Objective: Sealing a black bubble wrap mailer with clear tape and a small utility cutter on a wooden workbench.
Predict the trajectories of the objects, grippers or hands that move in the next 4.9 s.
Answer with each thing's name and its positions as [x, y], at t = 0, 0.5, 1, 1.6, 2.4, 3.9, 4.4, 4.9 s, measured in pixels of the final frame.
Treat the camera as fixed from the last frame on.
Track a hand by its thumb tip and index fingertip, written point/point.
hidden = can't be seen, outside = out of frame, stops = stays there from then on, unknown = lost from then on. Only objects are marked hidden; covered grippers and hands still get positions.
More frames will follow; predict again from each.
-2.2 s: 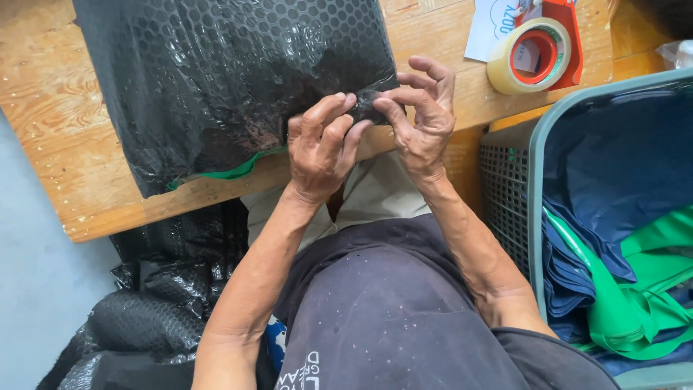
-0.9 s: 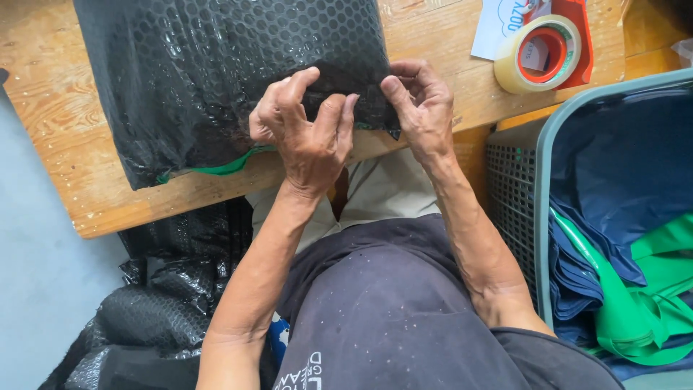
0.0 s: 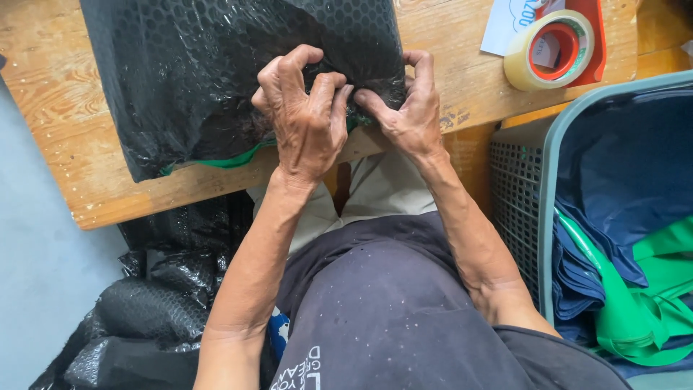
black bubble wrap package: [247, 63] [244, 55] [238, 50] [241, 55] [241, 46] [240, 35] [213, 26] [189, 18]
left hand: [344, 85]/[340, 85] [366, 93]/[339, 85] [364, 105]/[338, 86] [367, 158]/[359, 139] [347, 121]/[343, 119] [355, 102]/[348, 104] [305, 146]/[292, 145] [89, 179]/[96, 173]
right hand: [359, 94]/[397, 63] [365, 117]/[395, 64] [380, 90]/[392, 72] [382, 103]/[386, 90] [372, 86]/[376, 76] [351, 109]/[370, 80] [316, 177]/[332, 129] outside

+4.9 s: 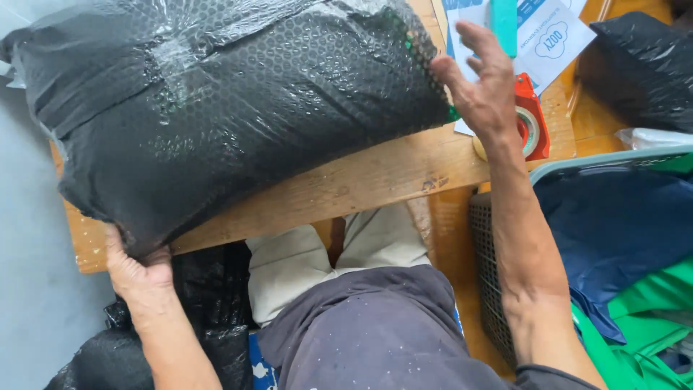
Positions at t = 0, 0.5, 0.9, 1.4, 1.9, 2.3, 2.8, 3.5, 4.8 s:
black bubble wrap package: [222, 97] [237, 123] [251, 139] [262, 143] [296, 119] [286, 76] [290, 95] [297, 109] [299, 141]
red tape dispenser with clear tape roll: [525, 124] [525, 124] [525, 124] [525, 124] [525, 124] [525, 124] [525, 124] [525, 124] [389, 247]
left hand: [112, 223]/[116, 218] [44, 179]/[73, 145] [26, 130]/[69, 96] [45, 71]/[110, 49] [236, 195]/[184, 155] [216, 96]/[158, 63] [302, 148]/[295, 118] [318, 156]/[311, 134] [356, 227]/[360, 221]
right hand: [431, 66]/[455, 24] [360, 251]/[414, 194] [459, 108]/[474, 87] [440, 176]/[451, 150] [394, 230]/[421, 187] [368, 141]/[397, 81] [353, 140]/[340, 143] [365, 147]/[361, 139] [402, 252]/[400, 237]

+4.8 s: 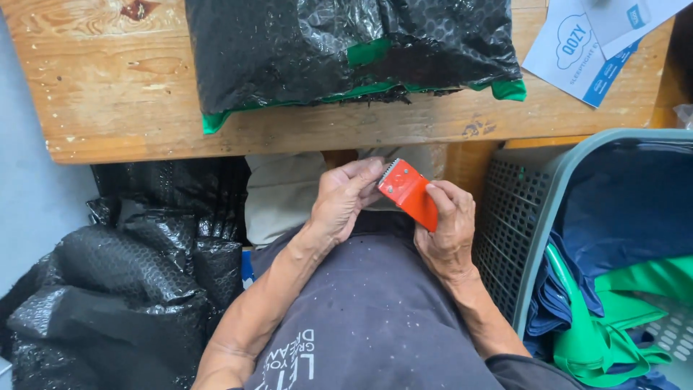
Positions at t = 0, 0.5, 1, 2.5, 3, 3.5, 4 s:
red tape dispenser with clear tape roll: [413, 195] [365, 198] [380, 212] [392, 209] [366, 207] [401, 184] [530, 181]
strip of clear tape: hidden hidden [305, 177] [260, 171] hidden hidden hidden
left hand: [379, 166]/[382, 159] [337, 170]/[331, 157] [268, 147]/[257, 130] [188, 134]/[163, 116] [345, 214]/[331, 183] [522, 298]/[551, 272] [666, 345]/outside
right hand: [424, 202]/[430, 187] [386, 204]/[376, 176] [399, 226]/[375, 205] [408, 225]/[385, 201] [373, 217]/[352, 195] [420, 202]/[402, 173] [531, 194]/[558, 141]

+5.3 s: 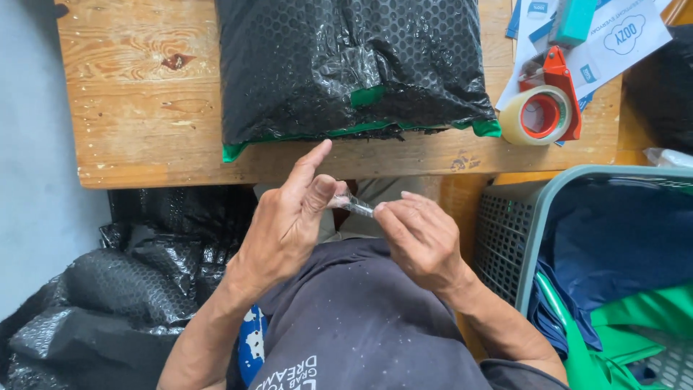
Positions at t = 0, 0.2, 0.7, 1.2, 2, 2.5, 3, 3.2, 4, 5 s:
black bubble wrap package: [352, 52] [352, 52] [352, 52] [352, 52] [352, 52] [352, 52] [352, 52] [352, 52] [369, 57] [367, 57]
strip of clear tape: [353, 204] [355, 191] [316, 152] [354, 179] [366, 180] [356, 236] [429, 227] [425, 228] [370, 183] [371, 161]
left hand: [327, 181]/[328, 136] [318, 157]/[328, 124] [329, 166]/[294, 118] [305, 217]/[313, 144] [315, 224]/[330, 153] [340, 191]/[345, 172] [324, 144]/[320, 145] [318, 141]/[304, 137] [325, 134]/[318, 121] [321, 133]/[322, 125]
right hand: [388, 217]/[378, 210] [380, 213]/[382, 207] [353, 236]/[368, 179] [341, 209]/[379, 189] [353, 208]/[374, 166] [390, 248]/[383, 240] [431, 215]/[423, 202] [422, 204]/[420, 185] [369, 163]/[374, 140] [362, 148]/[372, 128]

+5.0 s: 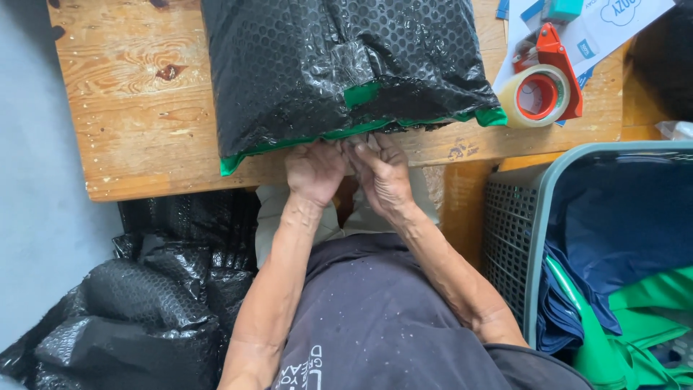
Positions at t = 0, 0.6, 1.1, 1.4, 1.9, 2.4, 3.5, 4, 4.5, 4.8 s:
black bubble wrap package: [346, 54] [344, 60] [340, 57] [340, 57] [338, 59] [326, 49] [327, 35] stops
strip of clear tape: [365, 157] [363, 180] [366, 186] [369, 197] [360, 167] [344, 100] [348, 79] stops
left hand: [314, 134]/[313, 126] [289, 130]/[308, 108] [332, 163]/[345, 153] [338, 67]/[342, 34] [368, 77]/[364, 50] [344, 79]/[352, 69] [348, 72]/[338, 38] [340, 70]/[330, 35] [340, 73]/[312, 13] [350, 94]/[304, 10]
right hand: [354, 146]/[364, 124] [370, 208]/[374, 185] [378, 213]/[371, 198] [381, 225]/[371, 198] [376, 179]/[370, 171] [349, 74]/[349, 74] [346, 41]/outside [360, 34]/outside [348, 78]/outside [355, 90]/outside

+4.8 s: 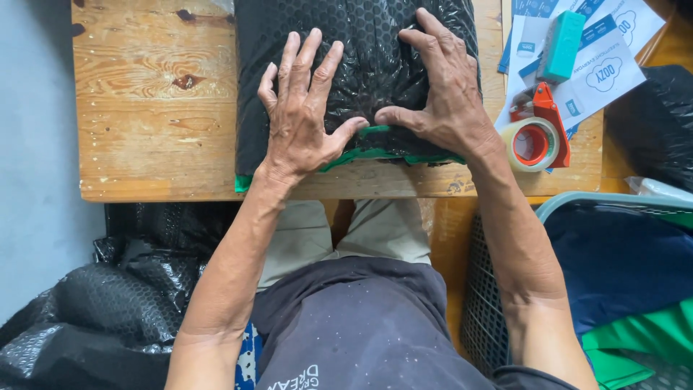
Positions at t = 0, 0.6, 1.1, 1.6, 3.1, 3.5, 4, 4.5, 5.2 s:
left hand: [368, 123]/[339, 44] [368, 134]/[340, 50] [370, 152]/[339, 54] [362, 175]/[320, 61] [375, 82]/[321, 15] [362, 73]/[322, 15] [373, 106]/[321, 18] [368, 124]/[325, 26] [363, 143]/[347, 57]
right hand: [375, 121]/[402, 33] [371, 143]/[400, 35] [369, 149]/[401, 36] [348, 174]/[361, 84] [381, 59]/[406, 16] [378, 85]/[407, 18] [376, 98]/[407, 23] [375, 120]/[408, 33] [362, 150]/[402, 48]

